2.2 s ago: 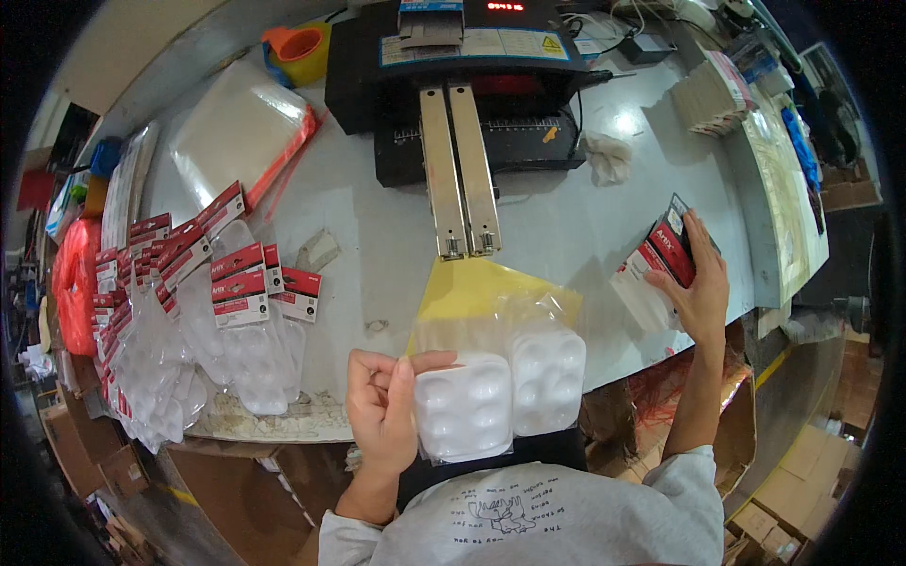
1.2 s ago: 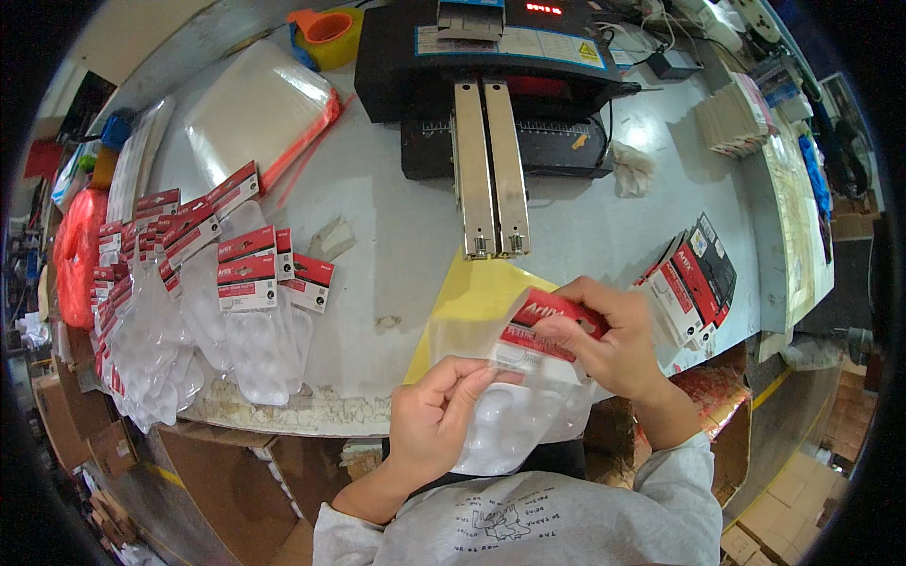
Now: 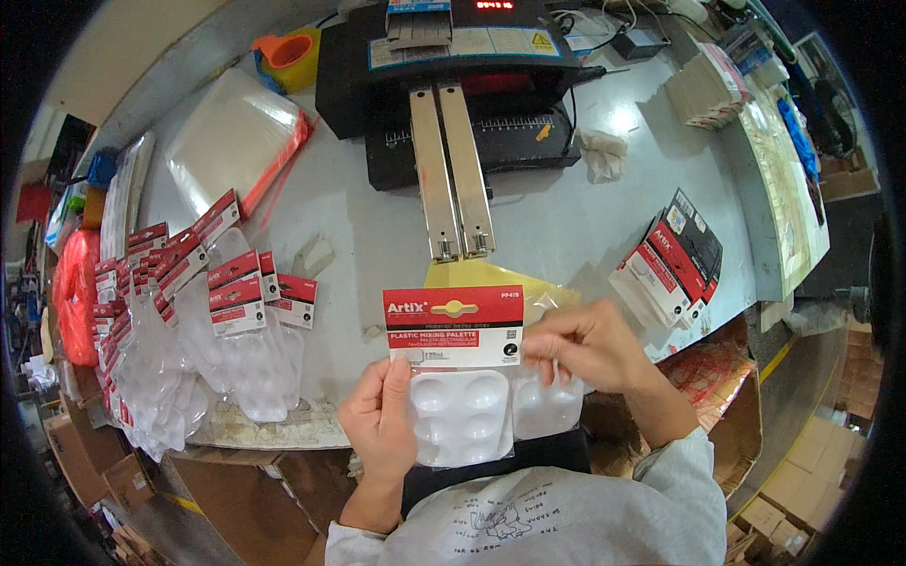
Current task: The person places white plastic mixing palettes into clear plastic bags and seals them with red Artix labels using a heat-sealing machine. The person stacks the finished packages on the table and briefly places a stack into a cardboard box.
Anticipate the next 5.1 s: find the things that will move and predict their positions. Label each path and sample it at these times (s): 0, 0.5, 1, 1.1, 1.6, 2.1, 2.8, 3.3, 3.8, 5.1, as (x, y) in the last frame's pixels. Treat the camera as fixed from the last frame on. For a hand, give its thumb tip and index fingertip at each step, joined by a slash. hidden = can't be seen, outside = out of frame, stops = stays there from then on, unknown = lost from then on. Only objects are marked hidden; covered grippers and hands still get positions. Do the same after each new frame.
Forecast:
bagged white palette: (460, 413) (478, 438) (460, 336) (461, 338) (464, 336) (350, 351) (324, 335) stops
red Artix header card: (453, 327) (460, 342) (434, 238) (434, 237) (435, 238) (316, 263) (303, 263) stops
bagged white palette: hidden hidden (460, 427) (460, 427) (460, 427) (460, 427) (463, 443) (471, 423) (455, 412) (319, 353)
red Artix header card: hidden hidden hidden hidden hidden (667, 255) (643, 296) (495, 352) (447, 322) (290, 269)
left hand: (401, 367)/(414, 362) (416, 373)/(424, 391) (405, 274)/(409, 303) (407, 274)/(411, 302) (407, 269)/(411, 298) (300, 300)/(298, 304) (438, 387)/(448, 382) (452, 379)/(455, 379) (398, 363)/(411, 361) (282, 312)/(272, 313)
right hand: (522, 340)/(517, 351) (528, 358)/(531, 374) (501, 255)/(500, 273) (503, 257)/(499, 273) (503, 256)/(499, 269) (640, 245)/(677, 197) (631, 307)/(633, 248) (491, 366)/(500, 338) (519, 349)/(508, 364) (653, 265)/(690, 204)

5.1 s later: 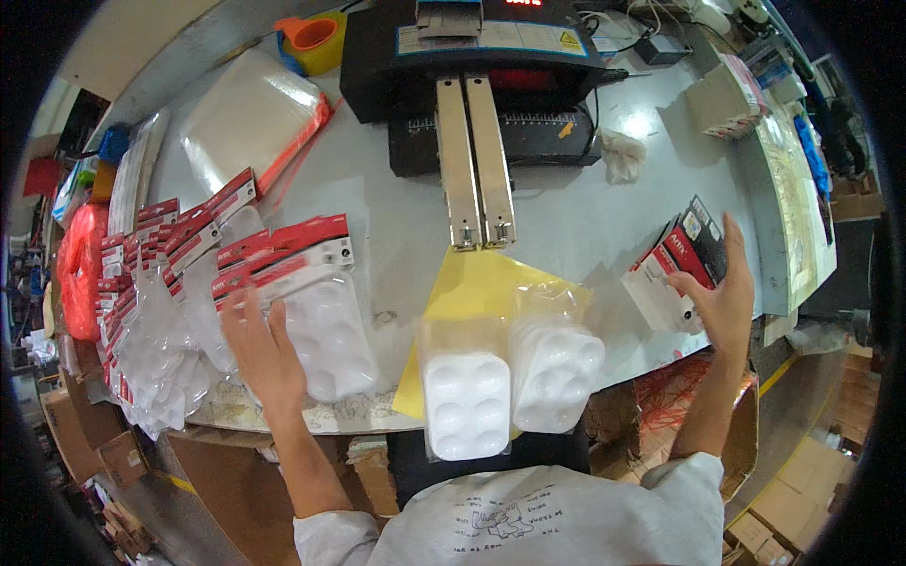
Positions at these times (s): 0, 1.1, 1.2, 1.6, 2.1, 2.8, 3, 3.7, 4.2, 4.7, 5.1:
bagged white palette: (328, 337) (303, 335) (303, 335) (303, 335) (303, 335) (303, 335) (303, 335) hidden hidden hidden hidden
red Artix header card: (304, 250) (271, 263) (271, 263) (271, 263) (271, 263) (271, 263) (271, 263) hidden hidden hidden hidden
bagged white palette: (467, 405) (472, 408) (488, 413) (483, 417) (486, 422) (481, 388) (476, 330) (351, 324) stops
red Artix header card: (674, 265) (586, 315) (531, 323) (522, 339) (520, 348) (467, 289) (456, 227) (314, 253) stops
bagged white palette: hidden hidden hidden hidden hidden hidden (467, 413) (467, 413) (488, 434) (488, 415) (471, 403)
red Artix header card: hidden hidden hidden hidden hidden hidden hidden (668, 259) (537, 346) (516, 339) (470, 318)
left hand: (294, 293)/(283, 293) (456, 375)/(451, 375) (460, 376)/(470, 369) (461, 371)/(471, 365) (467, 370)/(467, 370) (420, 315)/(426, 333) (424, 261)/(429, 281) (431, 365)/(412, 354) (468, 382)/(475, 379) (456, 368)/(456, 369) (418, 351)/(430, 359)
right hand: (666, 268)/(706, 211) (565, 343)/(574, 277) (527, 353)/(538, 307) (535, 332)/(532, 306) (526, 337)/(526, 317) (530, 302)/(529, 320) (525, 250)/(517, 265) (668, 272)/(704, 224) (537, 369)/(548, 315) (525, 345)/(535, 316) (533, 353)/(528, 366)

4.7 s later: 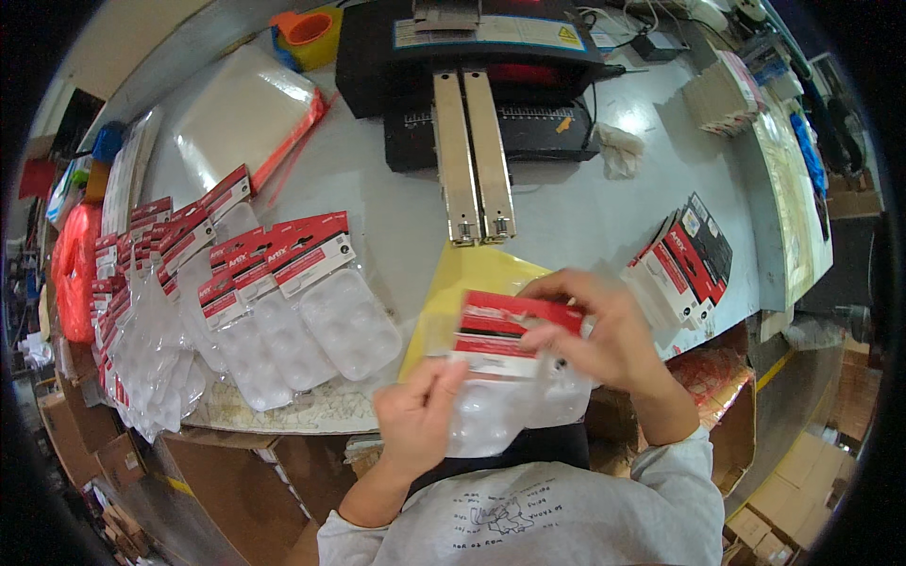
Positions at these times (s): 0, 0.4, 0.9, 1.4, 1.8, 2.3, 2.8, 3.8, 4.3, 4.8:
bagged white palette: (488, 413) (472, 401) (472, 320) (477, 322) (401, 332) (372, 334) stops
red Artix header card: (515, 335) (470, 315) (452, 222) (455, 223) (378, 238) (361, 254) stops
bagged white palette: (562, 396) (562, 396) (562, 396) (562, 396) (562, 396) (562, 396) (498, 413) (479, 398) (475, 347) (478, 323)
red Artix header card: hidden hidden hidden hidden (681, 272) (674, 255) (534, 338) (468, 301) (462, 251) (453, 222)
left hand: (455, 366)/(455, 367) (416, 349)/(428, 357) (414, 251)/(420, 276) (420, 251)/(423, 276) (342, 271)/(334, 268) (521, 317)/(508, 316) (474, 374)/(479, 368) (420, 330)/(431, 341) (415, 276)/(426, 293) (421, 251)/(431, 269)
right hand: (526, 341)/(534, 312) (532, 350)/(528, 363) (518, 252)/(509, 269) (520, 249)/(512, 264) (574, 280)/(577, 257) (666, 265)/(699, 214) (527, 347)/(532, 308) (531, 323)/(526, 335) (519, 270)/(519, 287) (523, 241)/(515, 253)

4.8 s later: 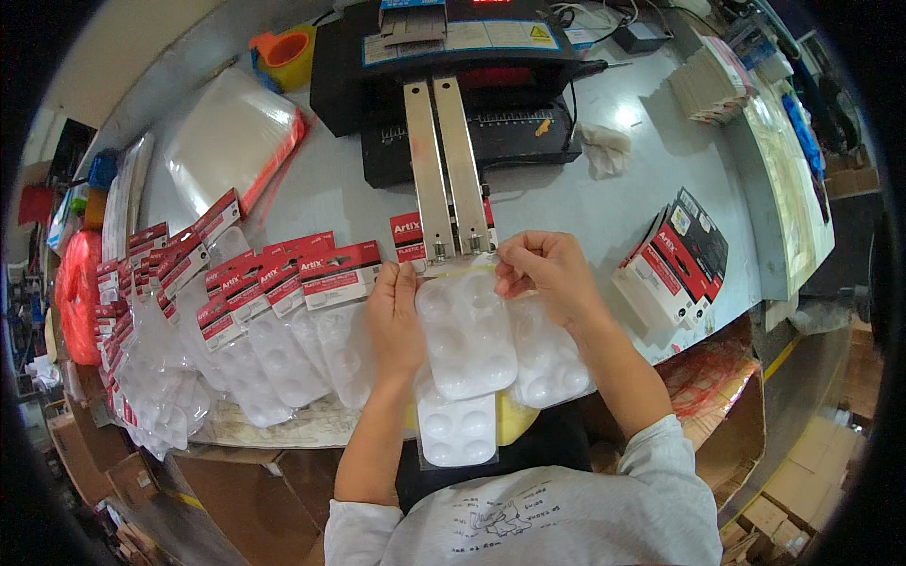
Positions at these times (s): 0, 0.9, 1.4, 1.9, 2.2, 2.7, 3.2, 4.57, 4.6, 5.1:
bagged white palette: (466, 334) (287, 352) (287, 352) (287, 352) (287, 352) (287, 352) (287, 352) hidden hidden hidden
red Artix header card: (436, 235) (260, 277) stops
bagged white palette: (549, 357) (549, 357) (483, 421) (470, 417) (458, 407) (466, 357) (424, 350) (296, 334) stops
red Artix header card: hidden (668, 257) (506, 345) (482, 337) (450, 316) (442, 261) (395, 252) (235, 292) stops
bagged white palette: hidden hidden hidden hidden (538, 346) (538, 346) (538, 346) (474, 415) (474, 416) (454, 400)
red Artix header card: hidden hidden hidden hidden hidden hidden hidden (489, 347) (490, 347) (444, 311)
left hand: (407, 266)/(417, 282) (508, 308)/(491, 305) (458, 386)/(462, 383) (425, 369)/(429, 364) (403, 361)/(414, 364) (404, 285)/(413, 308) (361, 286)/(360, 291) (457, 378)/(460, 375) (457, 379)/(459, 375) (400, 352)/(412, 351)
right hand: (506, 250)/(499, 262) (662, 270)/(698, 230) (496, 350)/(501, 314) (510, 319)/(516, 297) (522, 351)/(520, 360) (504, 269)/(499, 284) (551, 266)/(544, 256) (489, 370)/(504, 339) (489, 368)/(502, 338) (517, 342)/(514, 356)

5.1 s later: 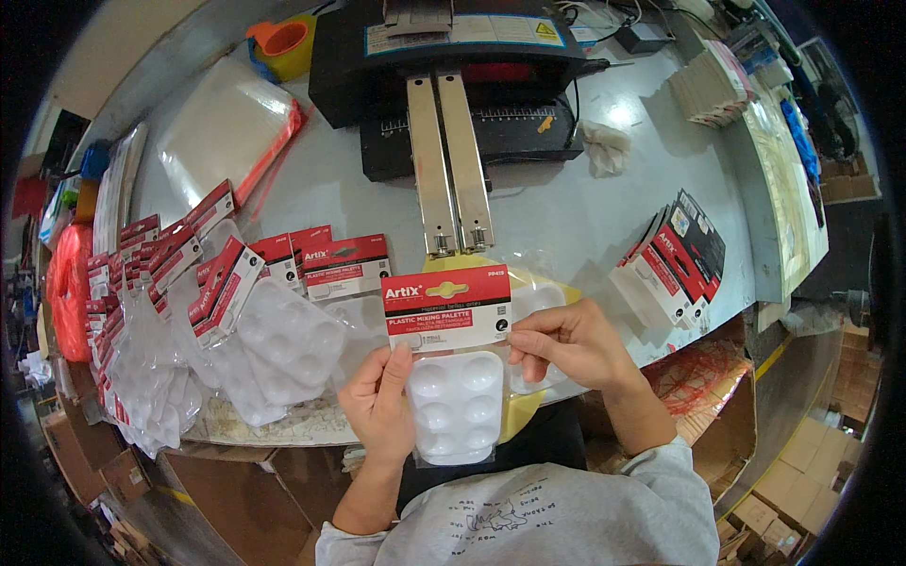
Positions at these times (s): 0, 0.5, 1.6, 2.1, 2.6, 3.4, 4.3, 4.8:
bagged white palette: (456, 399) (462, 354) (233, 354) (269, 351) (269, 351) (269, 351) (269, 351) hidden
red Artix header card: (446, 308) (445, 260) (210, 288) (303, 275) (303, 275) (303, 275) (303, 275) hidden
bagged white palette: (455, 432) (455, 432) (455, 432) (445, 421) (478, 421) (461, 406) (459, 331) (315, 353)
red Artix header card: hidden hidden (664, 253) (694, 258) (512, 349) (452, 320) (435, 229) (271, 275)
left hand: (398, 350)/(410, 349) (403, 291)/(414, 310) (306, 340)/(281, 301) (417, 374)/(404, 377) (463, 380)/(460, 379) (402, 358)/(415, 367) (396, 261)/(407, 282) (251, 308)/(232, 306)
right hand: (516, 340)/(513, 354) (510, 282)/(498, 296) (651, 270)/(691, 206) (670, 252)/(702, 217) (489, 358)/(508, 335) (524, 352)/(520, 357) (507, 257)/(497, 264) (664, 267)/(715, 204)

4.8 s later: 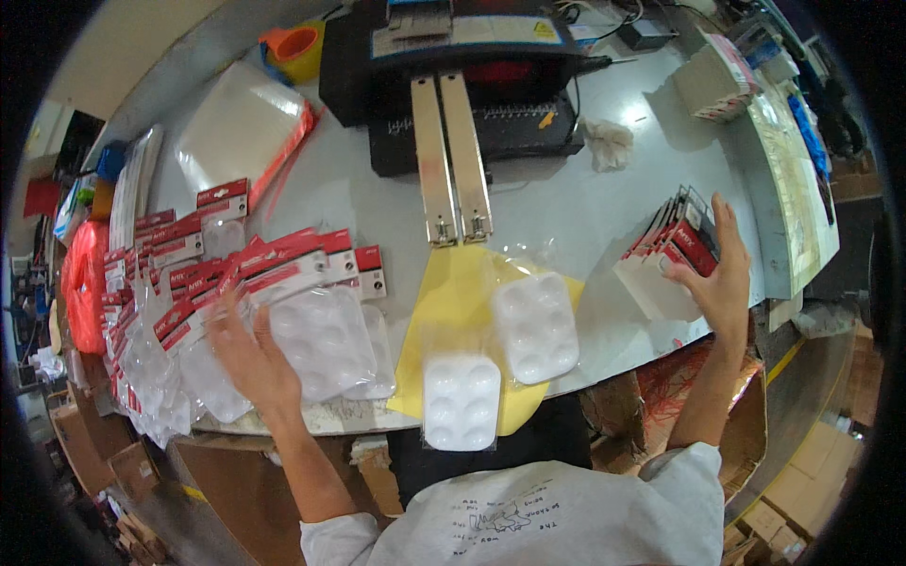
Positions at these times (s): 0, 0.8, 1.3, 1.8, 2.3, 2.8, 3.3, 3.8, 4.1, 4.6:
bagged white palette: (323, 340) (300, 342) (300, 342) (300, 342) (300, 342) (300, 342) hidden hidden hidden hidden
bagged white palette: (535, 327) (486, 414) (489, 407) (458, 391) (462, 344) (424, 337) (351, 316) stops
red Artix header card: (687, 255) (531, 343) (495, 348) (451, 310) (448, 262) (403, 238) (324, 248) stops
bagged white palette: hidden hidden (533, 297) (533, 297) (533, 297) (533, 297) (539, 328) (483, 399) (474, 397) (464, 381)
red Artix header card: hidden hidden hidden hidden hidden (686, 260) (692, 248) (510, 326) (498, 337) (457, 301)
left hand: (263, 296)/(245, 294) (459, 372)/(468, 366) (472, 368)/(469, 367) (406, 342)/(425, 352) (407, 289)/(421, 297) (363, 278)/(364, 280) (495, 294)/(481, 289) (462, 371)/(464, 358) (461, 363)/(463, 362) (411, 336)/(424, 347)
right hand: (668, 259)/(717, 195) (527, 334)/(530, 299) (483, 342)/(502, 320) (519, 335)/(514, 341) (511, 275)/(506, 287) (572, 241)/(578, 227) (675, 260)/(707, 210) (487, 352)/(516, 310) (486, 356)/(517, 331) (527, 323)/(520, 334)

